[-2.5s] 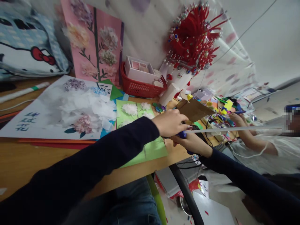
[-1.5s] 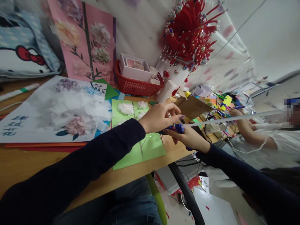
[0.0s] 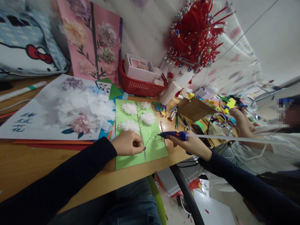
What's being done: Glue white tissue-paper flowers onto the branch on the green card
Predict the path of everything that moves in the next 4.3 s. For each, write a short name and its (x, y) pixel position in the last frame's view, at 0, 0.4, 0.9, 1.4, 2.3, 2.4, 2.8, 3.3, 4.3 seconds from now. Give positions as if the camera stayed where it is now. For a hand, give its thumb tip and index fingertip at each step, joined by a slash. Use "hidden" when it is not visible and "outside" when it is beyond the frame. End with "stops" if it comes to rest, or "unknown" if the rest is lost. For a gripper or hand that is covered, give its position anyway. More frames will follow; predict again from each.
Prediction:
blue hot glue gun with long glue stick: (178, 135) (177, 137) (178, 137) (179, 133) (177, 132) (176, 130) (176, 130) (174, 128) (170, 127)
right hand: (169, 137)/(175, 147) (168, 139)/(176, 147) (169, 137)/(180, 146) (171, 131)/(180, 143) (169, 130)/(176, 142) (169, 129)/(179, 141) (169, 130)/(176, 141) (167, 128)/(174, 140) (162, 127)/(170, 139)

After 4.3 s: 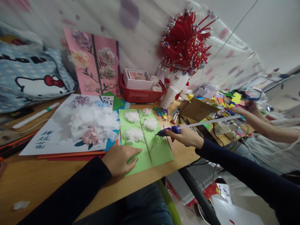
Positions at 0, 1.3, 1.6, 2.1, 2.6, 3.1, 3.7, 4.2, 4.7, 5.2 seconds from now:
blue hot glue gun with long glue stick: (172, 131) (179, 140) (179, 139) (179, 138) (179, 143) (178, 142) (178, 147) (177, 144) (175, 146) (171, 143)
left hand: (135, 159)/(141, 151) (156, 180)/(161, 166) (170, 197)/(176, 169) (173, 177)/(178, 169) (172, 178)/(179, 170) (172, 177)/(179, 169) (172, 178)/(179, 170) (173, 177)/(179, 170) stops
right hand: (164, 131)/(174, 142) (171, 141)/(181, 150) (170, 139)/(180, 148) (170, 137)/(179, 147) (169, 143)/(180, 154) (169, 142)/(179, 152) (168, 146)/(180, 156) (167, 145)/(178, 155) (166, 145)/(176, 155) (162, 143)/(173, 153)

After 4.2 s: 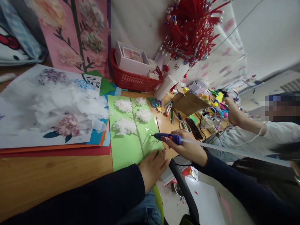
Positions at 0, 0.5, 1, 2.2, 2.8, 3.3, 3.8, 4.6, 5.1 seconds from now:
blue hot glue gun with long glue stick: (172, 138) (170, 140) (166, 137) (171, 137) (174, 129) (170, 125) (167, 124) stops
right hand: (162, 139)/(170, 149) (161, 139)/(169, 149) (157, 137)/(167, 147) (164, 137)/(171, 147) (165, 129)/(173, 140) (161, 124)/(168, 136) (159, 123)/(171, 134) (160, 124)/(168, 136) (158, 125)/(166, 137)

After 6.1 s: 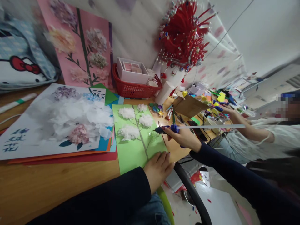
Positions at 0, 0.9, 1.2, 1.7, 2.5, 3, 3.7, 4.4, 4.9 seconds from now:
blue hot glue gun with long glue stick: (171, 129) (167, 129) (166, 129) (166, 132) (167, 134) (167, 135) (169, 137) (173, 140) (172, 142)
left hand: (169, 171)/(173, 163) (169, 171)/(173, 163) (169, 170)/(173, 163) (168, 170)/(173, 163) (169, 170)/(173, 162) (169, 171)/(173, 163) (168, 171)/(173, 163) (168, 176)/(169, 168) (167, 175)/(168, 168)
right hand: (162, 128)/(169, 140) (160, 128)/(168, 140) (159, 129)/(167, 141) (157, 130)/(167, 142) (158, 133)/(170, 143) (158, 135)/(170, 145) (161, 137)/(173, 146) (164, 140)/(174, 148) (163, 142)/(170, 151)

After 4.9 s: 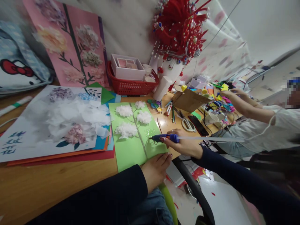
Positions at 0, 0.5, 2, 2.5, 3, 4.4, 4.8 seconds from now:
blue hot glue gun with long glue stick: (170, 138) (173, 138) (179, 131) (176, 126) (185, 122) (182, 125) (182, 125)
flat wooden craft stick: (159, 126) (159, 126) (159, 126) (159, 126) (159, 126) (165, 112) (173, 108)
small piece of white tissue paper: hidden hidden hidden hidden hidden (89, 125) (97, 129)
left hand: (167, 171)/(168, 164) (167, 171)/(167, 164) (167, 171)/(167, 166) (167, 172)/(165, 167) (159, 178)/(161, 173) (82, 130)/(86, 124) (95, 129)/(93, 131)
right hand: (161, 139)/(168, 147) (165, 138)/(171, 147) (172, 131)/(176, 139) (172, 125)/(173, 136) (180, 118)/(177, 127) (162, 127)/(159, 126) (173, 113)/(166, 109)

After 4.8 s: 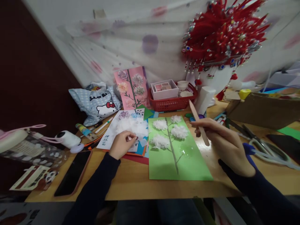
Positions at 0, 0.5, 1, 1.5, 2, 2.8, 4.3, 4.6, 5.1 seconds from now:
flat wooden craft stick: (199, 123) (207, 133) (214, 142) (194, 128) (194, 128) (194, 129) (195, 131) (200, 132) (198, 135)
small piece of white tissue paper: (138, 138) (164, 141) (174, 145) (181, 134) (180, 135) (180, 136) (176, 128) (174, 131) (179, 139)
left hand: (137, 138)/(136, 140) (160, 143)/(159, 145) (172, 142)/(173, 140) (174, 133)/(178, 130) (173, 134)/(179, 134) (177, 136)/(178, 135) (176, 127)/(174, 128) (176, 130)/(174, 131) (176, 140)/(178, 141)

